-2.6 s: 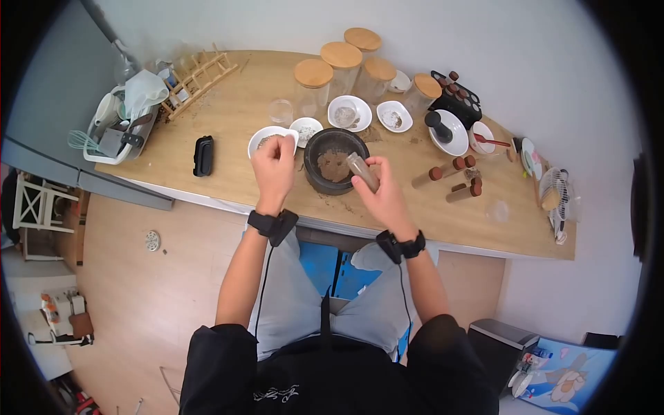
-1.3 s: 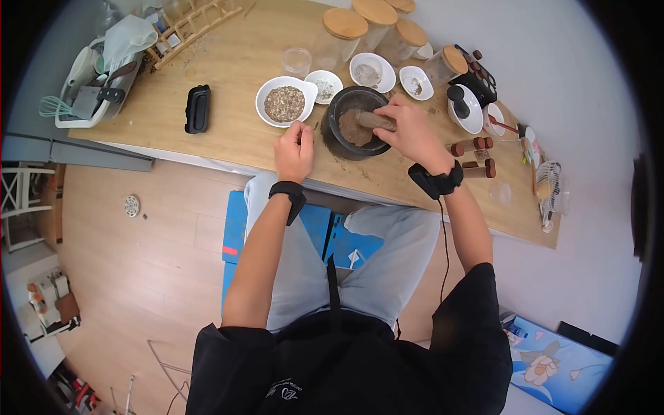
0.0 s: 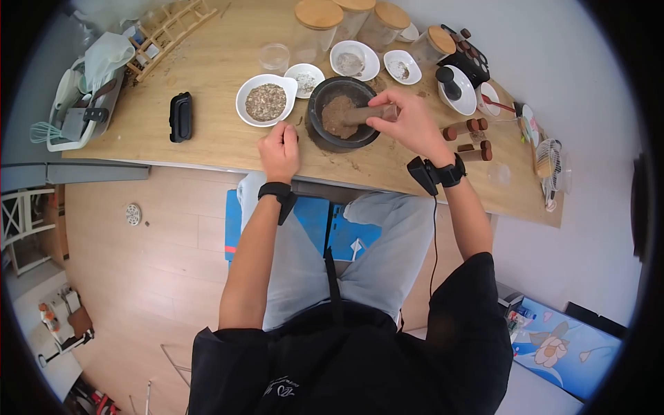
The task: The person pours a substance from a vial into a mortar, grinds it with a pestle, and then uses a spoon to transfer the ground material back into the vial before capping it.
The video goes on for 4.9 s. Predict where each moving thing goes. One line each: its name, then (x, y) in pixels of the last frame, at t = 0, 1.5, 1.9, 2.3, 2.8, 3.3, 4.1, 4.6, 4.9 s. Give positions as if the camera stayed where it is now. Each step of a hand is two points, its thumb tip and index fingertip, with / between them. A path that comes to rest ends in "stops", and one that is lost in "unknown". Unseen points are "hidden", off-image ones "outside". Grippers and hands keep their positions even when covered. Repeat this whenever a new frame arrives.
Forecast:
right hand: (373, 122)/(375, 107) (376, 125)/(382, 108) (379, 121)/(386, 108) (382, 92)/(389, 110) (397, 91)/(392, 109) (385, 110)/(394, 97) (386, 129)/(394, 111) (402, 104)/(391, 118) (400, 107)/(382, 118)

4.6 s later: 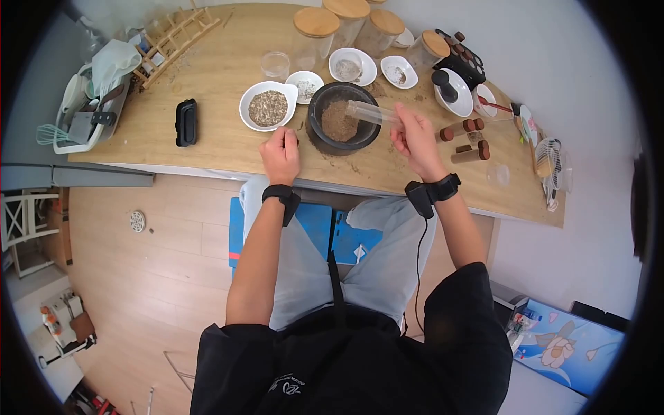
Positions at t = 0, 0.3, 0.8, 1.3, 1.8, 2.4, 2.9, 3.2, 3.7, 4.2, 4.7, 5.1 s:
clear spice vial: (373, 114) (375, 115) (377, 116) (374, 123) (373, 121) (387, 143) (396, 151) (400, 159) (400, 171) (450, 181) (450, 151) (453, 151)
brown vial cap: hidden hidden hidden hidden hidden hidden (389, 129) (422, 146) (456, 166) (475, 179) (466, 146) (471, 148)
left hand: (290, 128)/(293, 139) (291, 129)/(293, 139) (290, 128)/(293, 138) (284, 126)/(288, 135) (336, 81)/(334, 97) (378, 95)/(365, 106) (363, 78)/(366, 75) (391, 117)/(360, 133) (409, 136)/(387, 139) (362, 171)/(350, 153) (339, 155)/(307, 113) (338, 153)/(308, 110)
right hand: (398, 106)/(388, 120) (396, 108)/(379, 121) (380, 126)/(380, 114) (378, 136)/(381, 117) (379, 133)/(372, 115) (398, 148)/(377, 140) (388, 159)/(393, 135) (394, 166)/(400, 144) (392, 183)/(397, 163) (445, 180)/(446, 173) (441, 154)/(453, 150) (452, 151)/(452, 142)

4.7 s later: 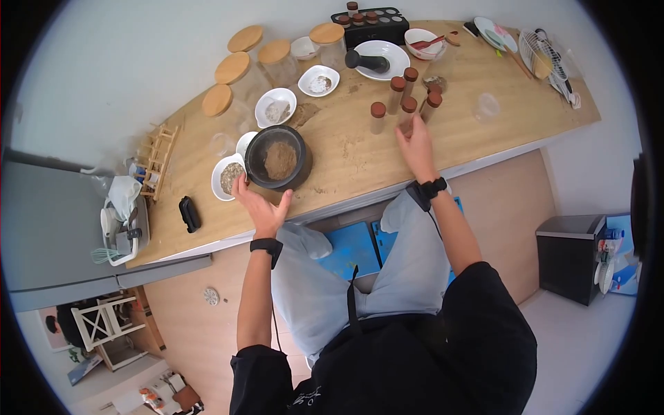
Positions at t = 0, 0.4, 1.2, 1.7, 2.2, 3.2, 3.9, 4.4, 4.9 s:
black stone pestle: (368, 62) (368, 62) (380, 58) (384, 43) (275, 146) stops
right hand: (396, 128)/(407, 116) (366, 129)/(362, 120) (376, 55)/(363, 46) (394, 46)/(385, 39) (282, 151)/(283, 134) (268, 133)/(273, 131) (263, 133)/(269, 131) (263, 135)/(269, 133) (267, 138)/(273, 136)

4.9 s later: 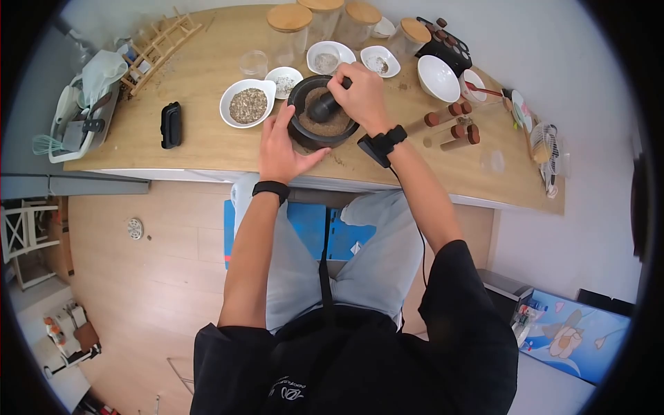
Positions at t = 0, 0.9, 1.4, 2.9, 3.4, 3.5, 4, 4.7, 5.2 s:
right hand: (331, 85)/(337, 86) (331, 82)/(336, 84) (336, 83)/(343, 85) (343, 72)/(348, 76) (339, 81)/(346, 83) (343, 74)/(351, 78) (337, 84)/(344, 87) stops

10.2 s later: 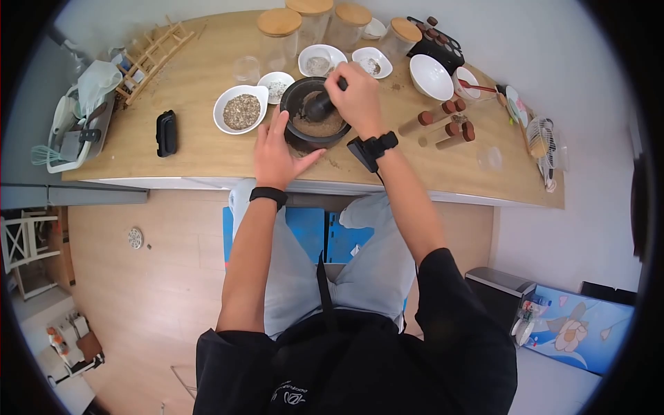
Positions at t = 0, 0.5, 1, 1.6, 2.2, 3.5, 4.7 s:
right hand: (332, 79)/(338, 81) (331, 74)/(336, 76) (334, 75)/(340, 79) (346, 78)/(352, 81) (333, 79)/(339, 81) (322, 80)/(329, 82) (324, 76)/(332, 78)

